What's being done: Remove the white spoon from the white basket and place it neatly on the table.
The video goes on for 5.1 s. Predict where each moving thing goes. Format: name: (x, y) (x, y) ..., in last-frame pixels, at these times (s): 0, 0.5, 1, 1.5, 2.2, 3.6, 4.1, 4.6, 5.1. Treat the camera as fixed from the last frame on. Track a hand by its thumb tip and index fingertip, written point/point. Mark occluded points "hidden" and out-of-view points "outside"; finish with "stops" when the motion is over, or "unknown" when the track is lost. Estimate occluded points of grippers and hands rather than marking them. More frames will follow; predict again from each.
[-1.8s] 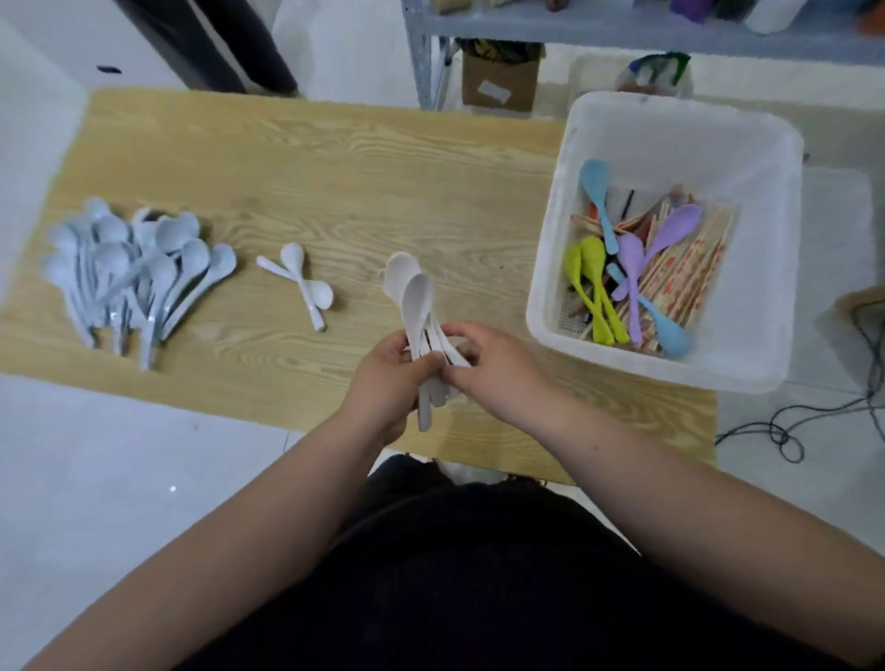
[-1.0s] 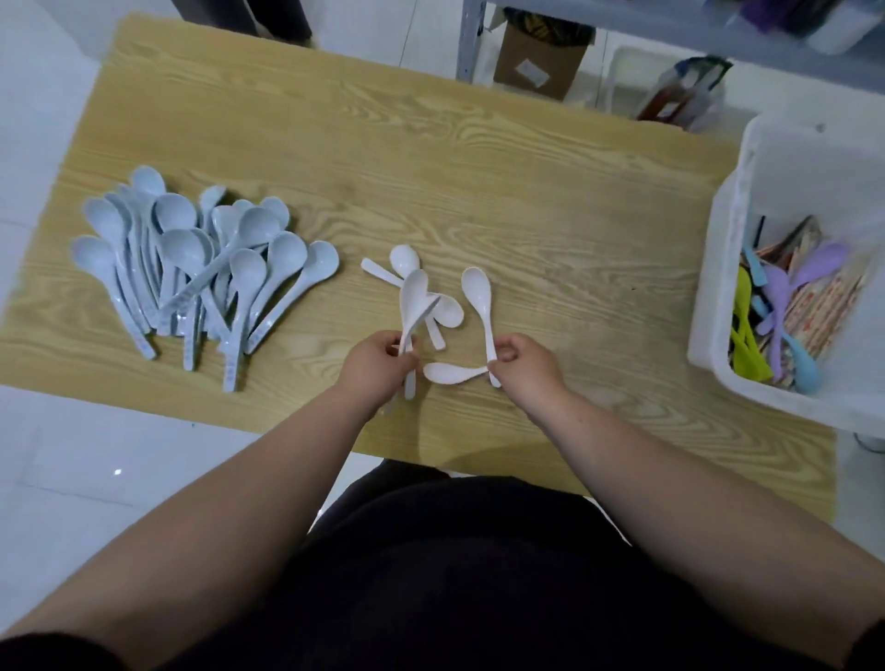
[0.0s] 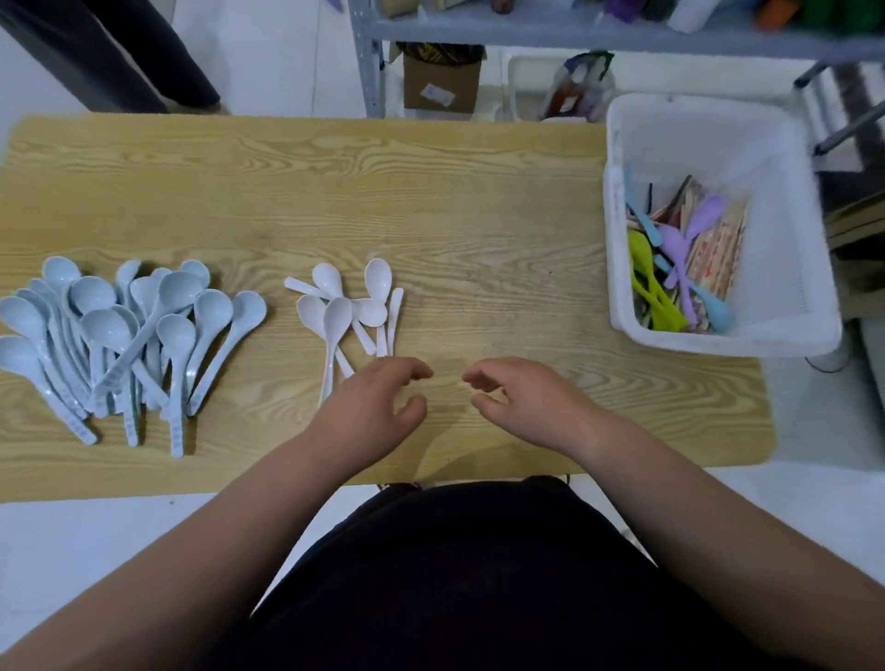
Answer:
lime green spoon: (647, 274) (647, 274) (647, 274) (647, 274) (650, 274) (638, 282) (576, 284) (481, 347) (484, 346)
blue spoon: (702, 296) (702, 296) (702, 296) (702, 296) hidden (704, 292) (617, 276) (511, 350) (510, 309)
purple spoon: (679, 266) (679, 266) (679, 266) (679, 266) (669, 254) (729, 246) (609, 245) (487, 384) (497, 367)
left hand: (420, 397)/(429, 371) (653, 431)/(656, 403) (710, 409)/(723, 391) (688, 297)/(673, 281) (643, 291)/(614, 276) (644, 299)/(642, 291) (583, 293)/(592, 284) (496, 367)/(503, 362) (492, 358)/(491, 364)
right hand: (472, 396)/(463, 377) (689, 451)/(668, 429) (761, 376)/(742, 363) (731, 291)/(730, 291) (701, 289)/(685, 278) (718, 286)/(708, 271) (656, 291)/(632, 271) (543, 327)/(518, 330) (504, 337)/(508, 282)

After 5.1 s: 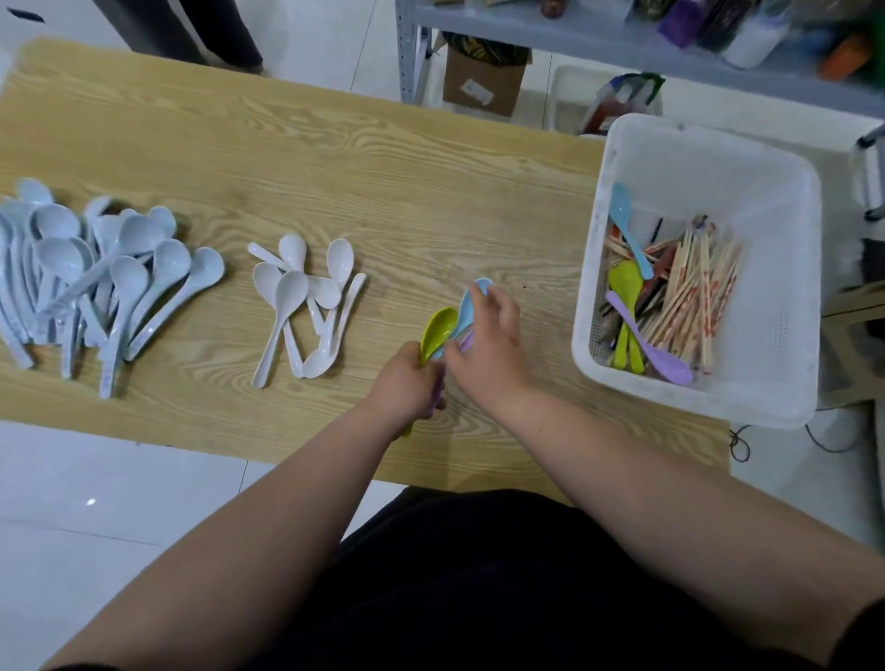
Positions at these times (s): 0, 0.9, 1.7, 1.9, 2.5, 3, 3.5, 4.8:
lime green spoon: (430, 349) (416, 321) (412, 332) stops
blue spoon: (466, 315) (433, 286) (436, 307) stops
purple spoon: (440, 374) (416, 341) stops
purple spoon: (654, 347) (654, 347) (654, 347) (654, 347) (654, 347) (654, 361) (646, 366) (666, 391)
pair of lime green spoons: (626, 304) (626, 304) (626, 304) (626, 304) (649, 306) (648, 301) (643, 291) (710, 289)
blue spoon: (625, 224) (625, 224) (625, 224) (625, 224) (625, 224) (625, 224) (625, 224) (673, 307)
white plastic basket: (701, 270) (701, 270) (708, 270) (713, 272) (721, 272) stops
left hand: (436, 363)/(435, 369) (409, 348)/(413, 329) (625, 368)/(618, 350) (658, 385)/(627, 380) (659, 321)/(626, 299) (655, 330)/(625, 301) (643, 324)/(614, 296) (681, 332)/(667, 303)
right hand: (452, 343)/(469, 288) (430, 366)/(426, 338) (701, 379)/(694, 367) (734, 391)/(719, 400) (765, 379)/(731, 377) (753, 379)/(740, 385) (747, 368)/(731, 378) (746, 340)/(730, 346)

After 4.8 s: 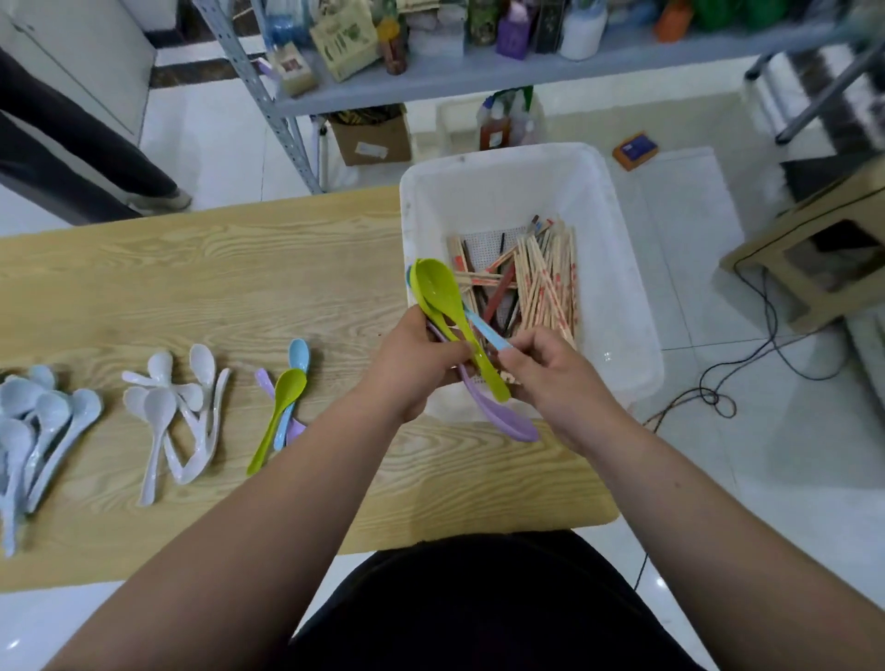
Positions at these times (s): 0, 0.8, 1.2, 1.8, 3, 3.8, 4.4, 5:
purple spoon: (491, 405) (351, 546) (239, 461) (269, 380) stops
pair of lime green spoons: (452, 313) (331, 417) (320, 380) (335, 364) (307, 404) stops
blue spoon: (477, 324) (380, 427) (338, 389) (352, 383) (318, 373) stops
white plastic basket: (526, 277) (526, 277) (526, 277) (526, 277) (526, 277) (526, 277) (526, 277) (543, 290)
left hand: (471, 351)/(456, 326) (337, 437)/(331, 441) (195, 441)/(176, 431) (251, 428)/(242, 428) (268, 455)/(275, 411) (488, 517)/(495, 487) (469, 396)/(458, 348) (508, 412)/(499, 381)
right hand: (497, 349)/(497, 356) (379, 446)/(393, 441) (346, 417)/(351, 415) (350, 409)/(354, 410) (308, 462)/(314, 420) (528, 513)/(513, 501) (599, 357)/(591, 322) (636, 377)/(615, 353)

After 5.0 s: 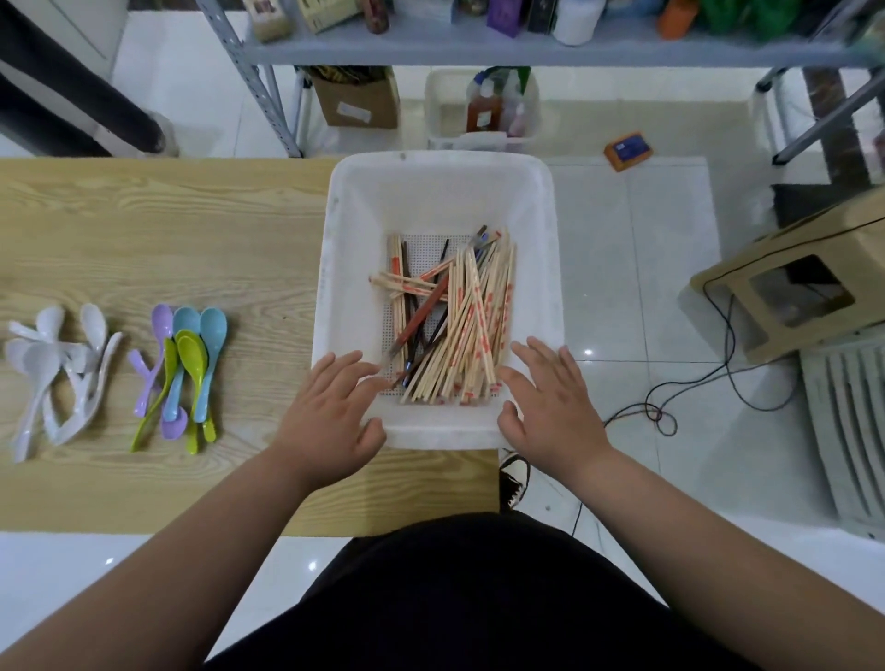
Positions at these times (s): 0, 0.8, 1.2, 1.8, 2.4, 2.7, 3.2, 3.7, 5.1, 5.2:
bunch of wooden chopsticks: (466, 325) (470, 316) (439, 325) (264, 340) (293, 388) (296, 394) (285, 391) stops
bunch of wooden chopsticks: hidden hidden hidden (476, 319) (476, 319) (476, 319) (476, 319) (479, 313) (256, 397) (268, 396)
left hand: (374, 420)/(379, 386) (465, 328)/(446, 320) (454, 320)/(454, 321) (283, 316)/(274, 330) (301, 418)/(299, 370) (304, 419)/(308, 381) (398, 350)/(406, 326) (497, 327)/(444, 299) (271, 398)/(266, 403) (278, 400)/(271, 391)
right hand: (511, 402)/(502, 372) (506, 383)/(492, 337) (505, 387)/(494, 347) (424, 401)/(444, 406) (443, 398)/(459, 429) (443, 400)/(459, 426) (511, 400)/(503, 375) (504, 401)/(499, 379) (378, 406)/(401, 416) (383, 404)/(402, 417)

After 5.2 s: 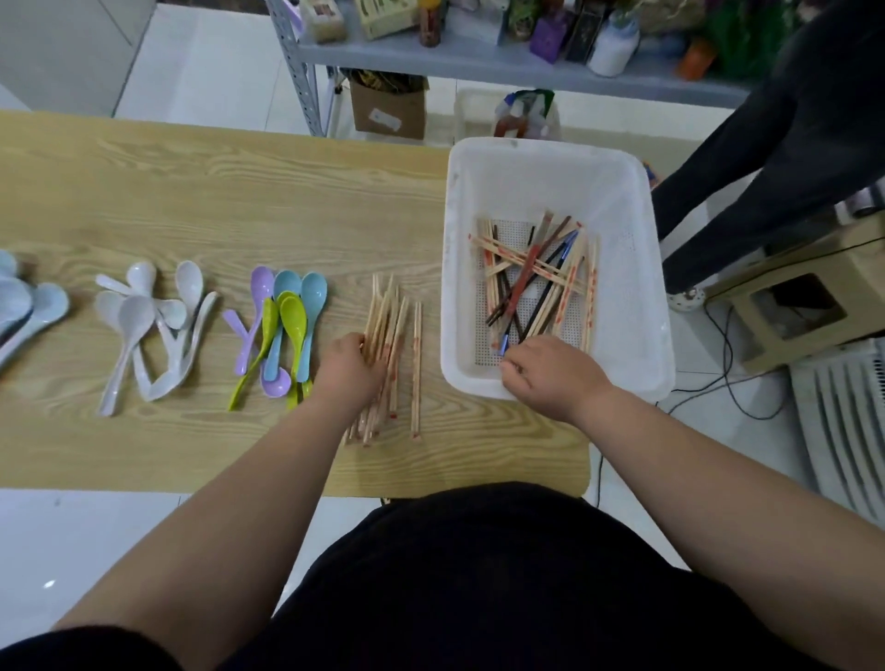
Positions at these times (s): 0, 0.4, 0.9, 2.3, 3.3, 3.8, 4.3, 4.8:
bunch of light and dark chopsticks: (552, 285) (552, 285) (552, 285) (551, 287) (426, 307) (369, 338) (373, 339) (356, 335)
left hand: (383, 362)/(370, 356) (388, 385)/(370, 345) (392, 346)/(371, 309) (536, 305)/(535, 307) (435, 319)/(443, 314) (366, 358)/(360, 354) (381, 372)/(370, 337) (522, 365)/(508, 362)
right hand: (507, 362)/(515, 378) (508, 361)/(525, 383) (561, 359)/(556, 356) (615, 358)/(609, 363) (523, 359)/(528, 369) (511, 364)/(525, 392) (511, 363)/(519, 384) (545, 292)/(564, 259)

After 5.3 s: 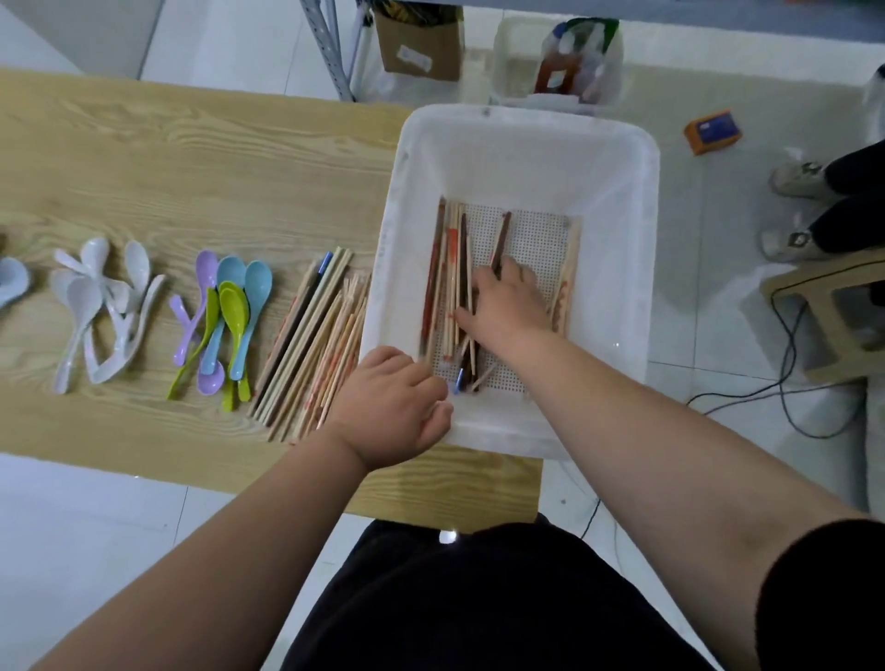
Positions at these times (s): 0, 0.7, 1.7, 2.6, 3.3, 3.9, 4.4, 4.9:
bunch of dark and light chopsticks: (474, 304) (498, 309) (329, 306) (312, 326) stops
single pale wooden chopstick: hidden hidden (320, 393) (348, 433) (395, 482) (312, 393) hidden hidden
few red-printed wooden chopsticks: (566, 277) (566, 277) (566, 277) (566, 277) (566, 277) (566, 277) (564, 285) (510, 281)
left hand: (444, 397)/(432, 395) (431, 385)/(428, 332) (237, 406)/(244, 369) (310, 427)/(317, 387) (364, 479)/(368, 465) (334, 367)/(322, 361) (418, 387)/(424, 348) (422, 392)/(432, 351)
right hand: (458, 308)/(480, 275) (490, 316)/(514, 272) (294, 299)/(291, 306) (325, 353)/(318, 332) (438, 367)/(451, 344) (447, 368)/(456, 349) (507, 341)/(557, 300) (478, 308)/(537, 284)

